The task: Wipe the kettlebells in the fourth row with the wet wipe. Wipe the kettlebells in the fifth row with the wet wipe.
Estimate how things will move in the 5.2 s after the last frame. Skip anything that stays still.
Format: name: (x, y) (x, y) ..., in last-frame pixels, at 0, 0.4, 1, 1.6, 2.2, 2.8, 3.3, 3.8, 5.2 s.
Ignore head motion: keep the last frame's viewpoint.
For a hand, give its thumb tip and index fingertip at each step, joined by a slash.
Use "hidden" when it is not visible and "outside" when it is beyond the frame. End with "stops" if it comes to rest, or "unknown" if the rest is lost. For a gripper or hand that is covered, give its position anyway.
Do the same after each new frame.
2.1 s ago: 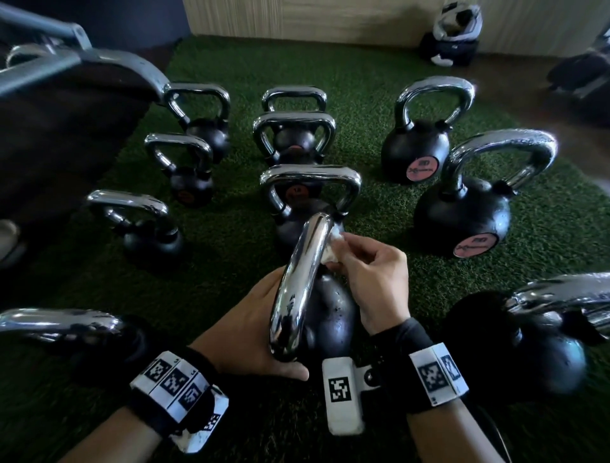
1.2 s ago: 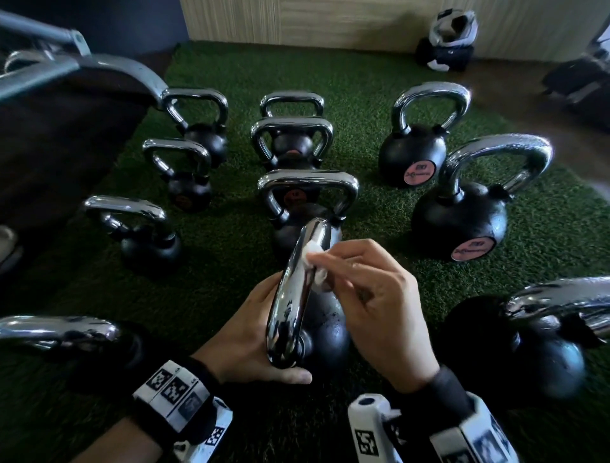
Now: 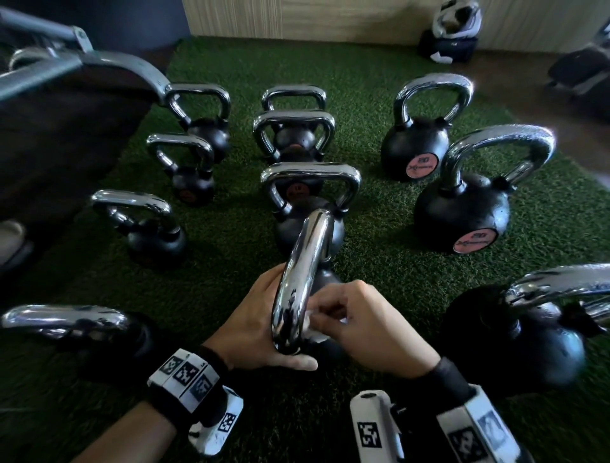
white wet wipe: (310, 327) (308, 331) (323, 274) (331, 236) (343, 256) (337, 255) (367, 317) (414, 345) outside
black kettlebell with chrome handle: (305, 296) (306, 297) (305, 298) (306, 295) (307, 302) (312, 291) (311, 310) (325, 294) (325, 294)
black kettlebell with chrome handle: (527, 327) (527, 327) (527, 327) (527, 327) (527, 327) (527, 327) (527, 327) (527, 327) (534, 309)
left hand: (324, 372)/(314, 268) (327, 371)/(316, 266) (322, 369)/(315, 267) (325, 350)/(305, 247) (271, 342)/(276, 252) (314, 328)/(311, 210) (251, 295)/(342, 237) (335, 303)/(413, 226) (554, 332)/(482, 274)
right hand: (308, 318)/(294, 316) (303, 319)/(291, 320) (297, 301)/(313, 275) (322, 249)/(334, 249) (338, 255)/(349, 246) (303, 270)/(309, 245) (332, 298)/(363, 284) (386, 343)/(398, 306) outside

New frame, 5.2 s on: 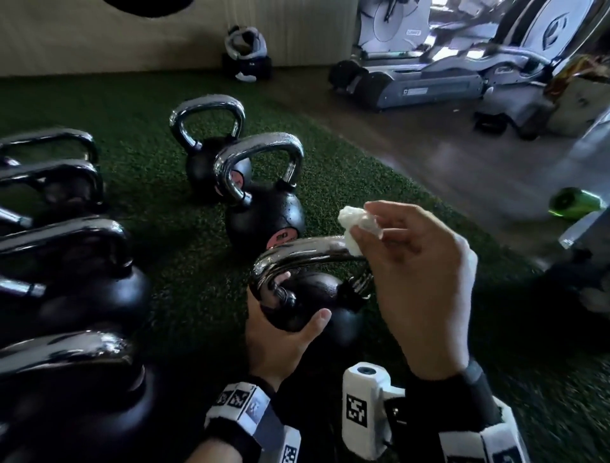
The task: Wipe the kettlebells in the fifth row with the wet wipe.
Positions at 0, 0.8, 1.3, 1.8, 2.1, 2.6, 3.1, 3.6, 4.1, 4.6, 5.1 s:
white wet wipe: (357, 227) (385, 244) (381, 294) (325, 366) (319, 342) (342, 250) (270, 258) (251, 298) (312, 241) (318, 242) (327, 229)
black kettlebell with chrome handle: (313, 294) (315, 295) (317, 295) (318, 294) (318, 294) (340, 295) (321, 296) (319, 298) (332, 297) stops
left hand: (326, 310)/(274, 278) (329, 316)/(273, 281) (322, 317)/(286, 287) (289, 338)/(332, 347) (302, 334)/(325, 322) (339, 245)/(344, 235) (260, 261)/(265, 246) (255, 304)/(259, 290) (314, 252)/(308, 241) (322, 245)/(322, 237) (323, 238)/(324, 225)
right hand: (357, 227)/(367, 206) (393, 233)/(381, 230) (380, 279)/(366, 293) (334, 373)/(339, 365) (370, 320)/(374, 297) (337, 289)/(345, 282) (337, 290)/(344, 281) (339, 291)/(345, 281) (353, 384)/(345, 345) (331, 305)/(334, 279) (332, 302)/(338, 278)

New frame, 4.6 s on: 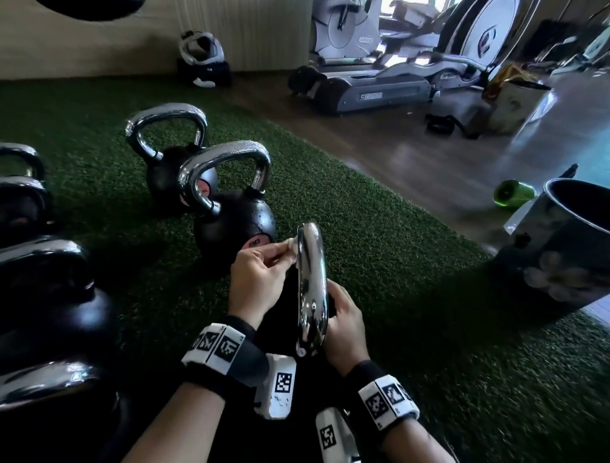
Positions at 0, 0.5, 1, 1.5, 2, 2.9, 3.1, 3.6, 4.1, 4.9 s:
white wet wipe: (291, 246) (299, 233) (306, 299) (305, 333) (277, 328) (365, 298) (364, 289) (325, 264) (327, 244) (320, 252)
left hand: (295, 248)/(295, 241) (296, 242)/(296, 229) (303, 309)/(306, 285) (299, 353)/(300, 322) (276, 338)/(278, 313) (288, 362)/(279, 290) (343, 373)/(284, 286) (316, 342)/(290, 286) (314, 334)/(278, 289) (314, 340)/(283, 285)
right hand: (308, 306)/(310, 280) (309, 303)/(313, 279) (305, 300)/(311, 281) (304, 303)/(313, 279) (329, 296)/(335, 281) (382, 306)/(363, 291) (381, 292)/(367, 282) (329, 262)/(329, 261) (327, 245)/(327, 235) (329, 263)/(329, 241)

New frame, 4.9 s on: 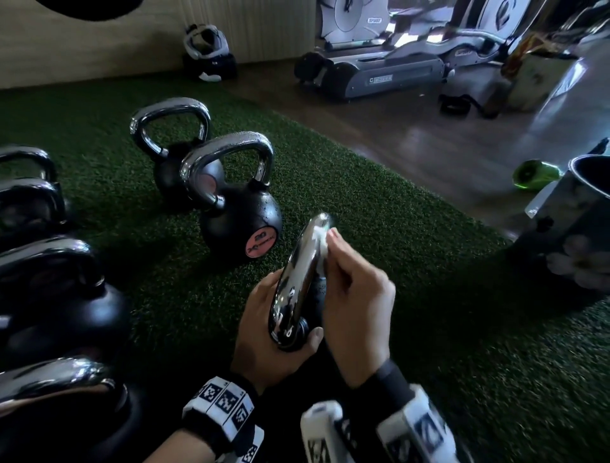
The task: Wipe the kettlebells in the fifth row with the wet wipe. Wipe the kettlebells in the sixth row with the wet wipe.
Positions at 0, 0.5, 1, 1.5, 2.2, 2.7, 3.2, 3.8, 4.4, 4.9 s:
white wet wipe: (322, 243) (300, 316) (306, 330) (303, 325) (311, 286) (328, 247) (333, 246) (339, 244) (352, 264) (386, 189)
black kettlebell with chrome handle: (303, 294) (305, 294) (306, 294) (304, 294) (304, 291) (308, 293) (311, 291) (316, 286) (311, 284) (302, 311)
right hand: (332, 255)/(331, 232) (307, 319)/(310, 294) (311, 323)/(309, 309) (298, 312)/(289, 324) (316, 290)/(297, 278) (308, 262)/(332, 251) (319, 235)/(330, 244) (331, 259)/(334, 239) (318, 270)/(341, 247) (377, 210)/(376, 176)

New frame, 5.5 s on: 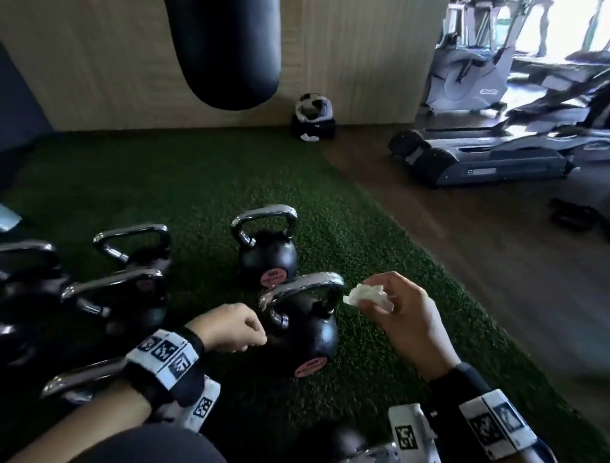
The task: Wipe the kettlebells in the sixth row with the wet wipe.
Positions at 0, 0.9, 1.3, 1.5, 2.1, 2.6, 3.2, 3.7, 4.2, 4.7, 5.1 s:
white wet wipe: (368, 297) (293, 280) (310, 271) (334, 270) (340, 304) (301, 278) (278, 283) (295, 275) (278, 283) (258, 309) (263, 323)
left hand: (264, 342)/(261, 343) (300, 341)/(282, 324) (301, 339)/(283, 323) (302, 337)/(283, 319) (303, 335)/(286, 317) (257, 271)/(266, 264) (268, 272)/(275, 261) (292, 274)/(293, 266) (276, 301)/(276, 276) (254, 318)/(250, 299) (271, 324)/(265, 314)
right hand: (358, 304)/(364, 288) (315, 285)/(294, 270) (337, 289)/(316, 266) (349, 281)/(340, 267) (333, 302)/(331, 300) (316, 276)/(314, 266) (336, 271)/(332, 255) (313, 312)/(317, 302) stops

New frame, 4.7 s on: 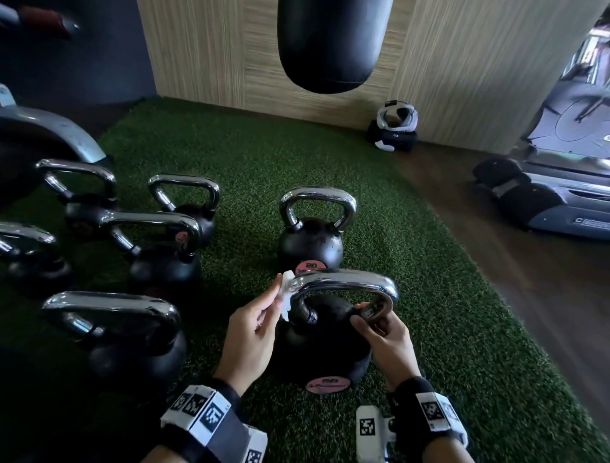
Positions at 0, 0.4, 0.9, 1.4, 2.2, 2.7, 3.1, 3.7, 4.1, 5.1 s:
white wet wipe: (286, 294) (287, 313) (296, 301) (321, 285) (339, 252) (333, 317) (326, 344) (329, 272) (354, 270) (357, 285)
left hand: (278, 302)/(279, 279) (295, 317)/(292, 303) (304, 290)/(296, 284) (319, 282)/(318, 283) (331, 258)/(334, 247) (330, 322)/(332, 307) (329, 345)/(334, 343) (315, 276)/(316, 259) (322, 270)/(336, 260) (333, 370)/(336, 290)
right hand: (352, 321)/(358, 311) (352, 320)/(358, 312) (360, 364)/(365, 347) (330, 316)/(329, 301) (328, 313)/(330, 300) (328, 315)/(332, 311) (334, 316)/(331, 303) (357, 288)/(356, 264) (357, 289)/(363, 266) (355, 286)/(358, 280)

